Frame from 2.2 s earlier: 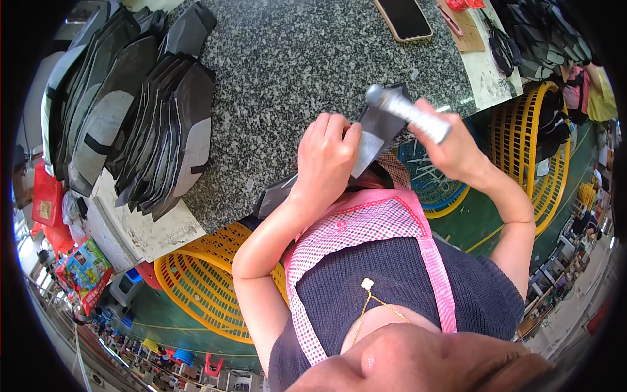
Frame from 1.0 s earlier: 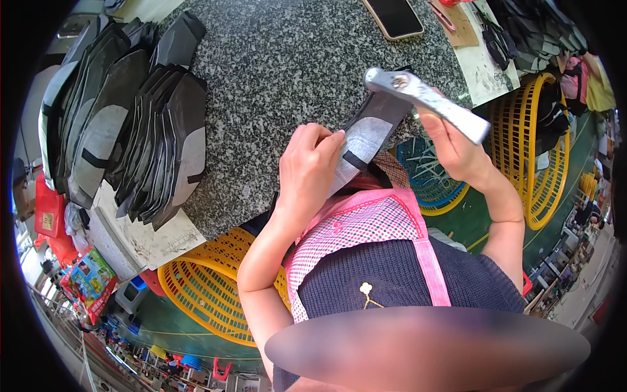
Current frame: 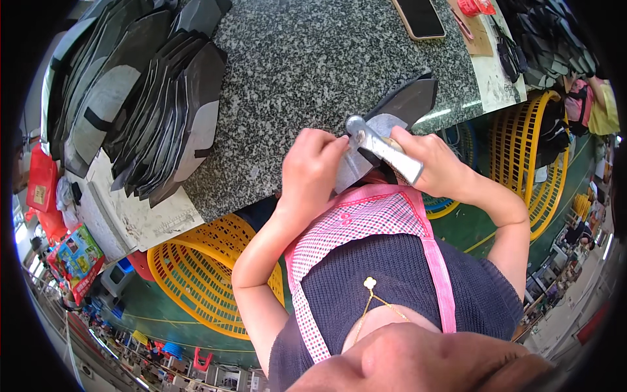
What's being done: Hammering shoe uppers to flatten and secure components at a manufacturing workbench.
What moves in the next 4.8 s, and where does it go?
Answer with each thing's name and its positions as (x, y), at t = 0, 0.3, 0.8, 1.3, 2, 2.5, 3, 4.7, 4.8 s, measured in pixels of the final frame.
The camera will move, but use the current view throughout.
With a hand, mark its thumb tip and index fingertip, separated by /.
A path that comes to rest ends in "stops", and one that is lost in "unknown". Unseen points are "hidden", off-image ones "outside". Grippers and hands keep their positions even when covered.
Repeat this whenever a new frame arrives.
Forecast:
metal hammer with wooden handle: (384, 149) (385, 155) (398, 120) (376, 146) (369, 144) (359, 168) (361, 149) (461, 59) (472, 54)
black and grey shoe upper: (366, 153) (363, 153) (365, 149) (373, 126) (366, 133) (364, 136) (358, 135) (286, 150) (261, 153)
left hand: (340, 158)/(343, 142) (335, 164)/(336, 156) (339, 158)/(340, 149) (334, 161)/(332, 143) (317, 166)/(319, 150) (314, 177)/(313, 168) (307, 176)/(307, 167) (274, 181)/(270, 175) (240, 191)/(233, 189)
right hand: (395, 157)/(398, 145) (395, 168)/(394, 154) (405, 145)/(400, 129) (395, 159)/(388, 138) (383, 160)/(383, 147) (375, 180)/(375, 164) (375, 171)/(370, 156) (450, 81)/(426, 85) (476, 72)/(447, 79)

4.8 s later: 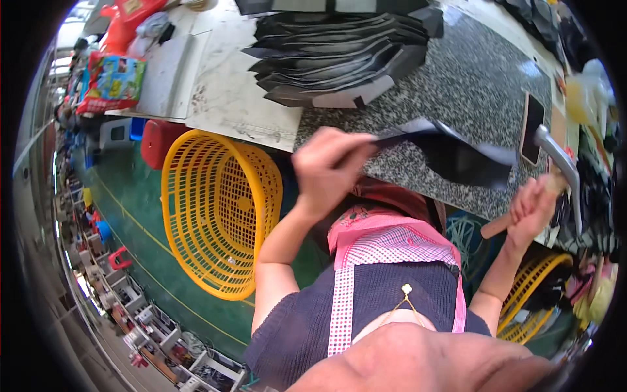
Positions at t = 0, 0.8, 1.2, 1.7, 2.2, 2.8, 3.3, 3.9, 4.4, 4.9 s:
metal hammer with wooden handle: (553, 180) (498, 153) (481, 132) (391, 49) (386, 56) (517, 164) (480, 195) (495, 181) (481, 183) (475, 185)
black and grey shoe upper: (433, 139) (205, 78) (205, 91) stops
black and grey shoe upper: (351, 97) (351, 97) (351, 97) (327, 95) (142, 246) (435, 190) (408, 194) (419, 203) (421, 205) (425, 208)
left hand: (362, 151)/(366, 145) (217, 114)/(213, 117) (278, 124)/(267, 130) (390, 87)/(377, 76) (128, 253)/(125, 248) (430, 192)/(438, 181) (442, 175)/(458, 155) (447, 171)/(453, 165) (445, 177)/(444, 170) (441, 180)/(446, 173)
right hand: (549, 191)/(530, 187) (498, 157)/(485, 166) (476, 134)/(468, 145) (389, 55)/(408, 60) (383, 61)/(402, 64) (512, 174)/(496, 174) (475, 204)/(474, 193) (489, 195)/(491, 192) (479, 198)/(484, 195) (476, 195)/(480, 191)

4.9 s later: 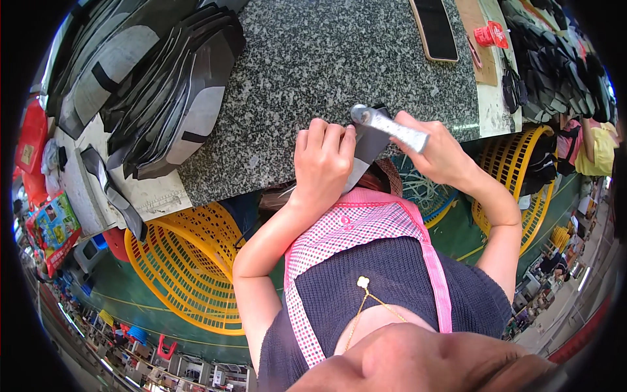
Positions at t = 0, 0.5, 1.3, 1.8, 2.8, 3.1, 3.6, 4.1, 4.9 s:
metal hammer with wooden handle: (390, 127) (405, 120) (387, 136) (386, 137) (423, 116) (415, 125) (393, 146) (383, 133) (411, 113)
black and grey shoe upper: (351, 174) (350, 176) (346, 178) (342, 181) (355, 159) (357, 161) (353, 163) (352, 163) (365, 135)
left hand: (348, 143)/(349, 132) (349, 152)/(348, 144) (340, 159)/(340, 151) (338, 166)/(336, 161) (347, 143)/(356, 131) (346, 145)/(354, 131) (336, 155)/(343, 142) (325, 159)/(327, 149) (338, 144)/(336, 137)
right hand: (396, 138)/(399, 131) (402, 136)/(403, 130) (398, 152)/(395, 138) (399, 154)/(400, 141) (417, 136)/(416, 117) (409, 148)/(414, 139) (404, 154)/(405, 143) (393, 152)/(398, 140) (401, 141)/(402, 130)

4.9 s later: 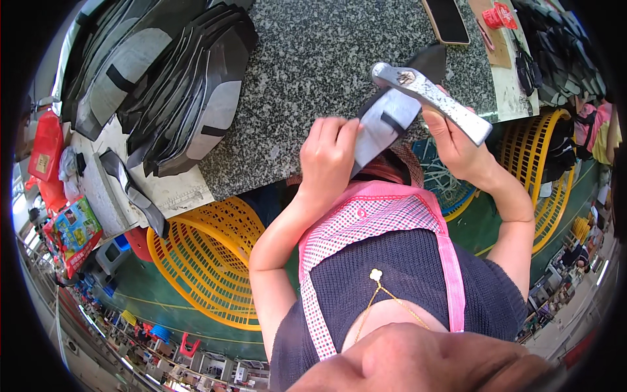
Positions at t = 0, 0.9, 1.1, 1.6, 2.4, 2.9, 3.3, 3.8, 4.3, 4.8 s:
metal hammer with wooden handle: (429, 96) (392, 117) (393, 133) (376, 137) (371, 139) (364, 146) (362, 144) (485, 59) (364, 49) (198, 92)
black and grey shoe upper: (386, 122) (392, 108) (396, 110) (394, 113) (391, 115) (390, 115) (392, 105) (230, 129) (127, 198) (127, 198)
left hand: (359, 132)/(357, 124) (346, 135)/(345, 126) (345, 140)/(346, 128) (332, 148)/(331, 137) (325, 154)/(322, 148) (329, 157)/(327, 152) (362, 172)/(362, 152) (198, 201)/(181, 196) (162, 179)/(148, 173) (219, 122)/(201, 128)
right hand: (421, 124)/(422, 114) (400, 135)/(406, 123) (402, 143)/(404, 129) (390, 148)/(394, 137) (386, 155)/(386, 139) (381, 156)/(380, 141) (374, 156)/(374, 139) (486, 70)/(458, 78) (360, 52)/(362, 67) (205, 106)/(199, 82)

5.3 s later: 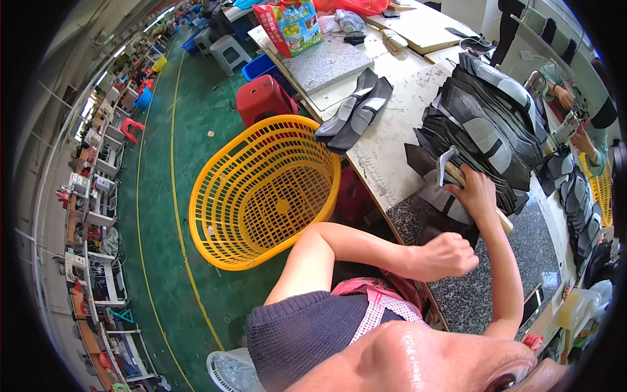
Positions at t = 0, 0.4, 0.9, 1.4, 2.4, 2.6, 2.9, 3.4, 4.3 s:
metal hammer with wooden handle: (458, 176) (479, 192) (494, 323) (463, 339) (477, 336) (477, 334) (468, 331) stops
black and grey shoe upper: (446, 233) (440, 338) (446, 301) (435, 304) (438, 312) (437, 313) (436, 314) (432, 308) (435, 316)
left hand: (461, 270)/(460, 267) (447, 335)/(459, 324) (457, 307)/(474, 290) (462, 309)/(470, 304) (457, 309)/(463, 309) (454, 307)/(461, 309) (455, 307)/(461, 307) (452, 305)/(454, 303) (439, 307)/(448, 307)
right hand: (448, 188)/(466, 180) (464, 199)/(482, 196) (484, 325)/(482, 329) (461, 345)/(454, 343) (474, 340)/(473, 339) (470, 340)/(471, 338) (463, 339)/(466, 336) stops

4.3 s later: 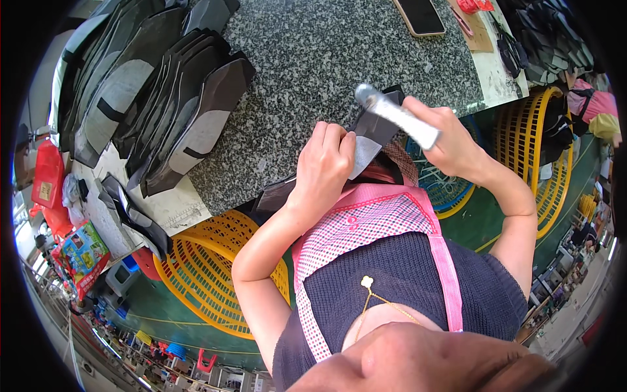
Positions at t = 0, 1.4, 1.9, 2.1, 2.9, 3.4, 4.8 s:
metal hammer with wooden handle: (397, 116) (392, 105) (389, 115) (383, 110) (364, 127) (373, 136) (359, 141)
black and grey shoe upper: (355, 163) (361, 138) (361, 140) (360, 139) (359, 148) (372, 112) (369, 115)
left hand: (345, 150)/(350, 136) (343, 135)/(345, 124) (342, 138)/(341, 127) (330, 146)/(327, 140) (318, 167)/(317, 162) (333, 149)/(331, 138) (313, 162)/(306, 159)
right hand: (407, 131)/(408, 121) (411, 105)/(411, 103) (398, 129)/(393, 121) (392, 127)/(390, 121) (375, 141)/(377, 134) (391, 142)/(387, 132) (367, 155)/(366, 145)

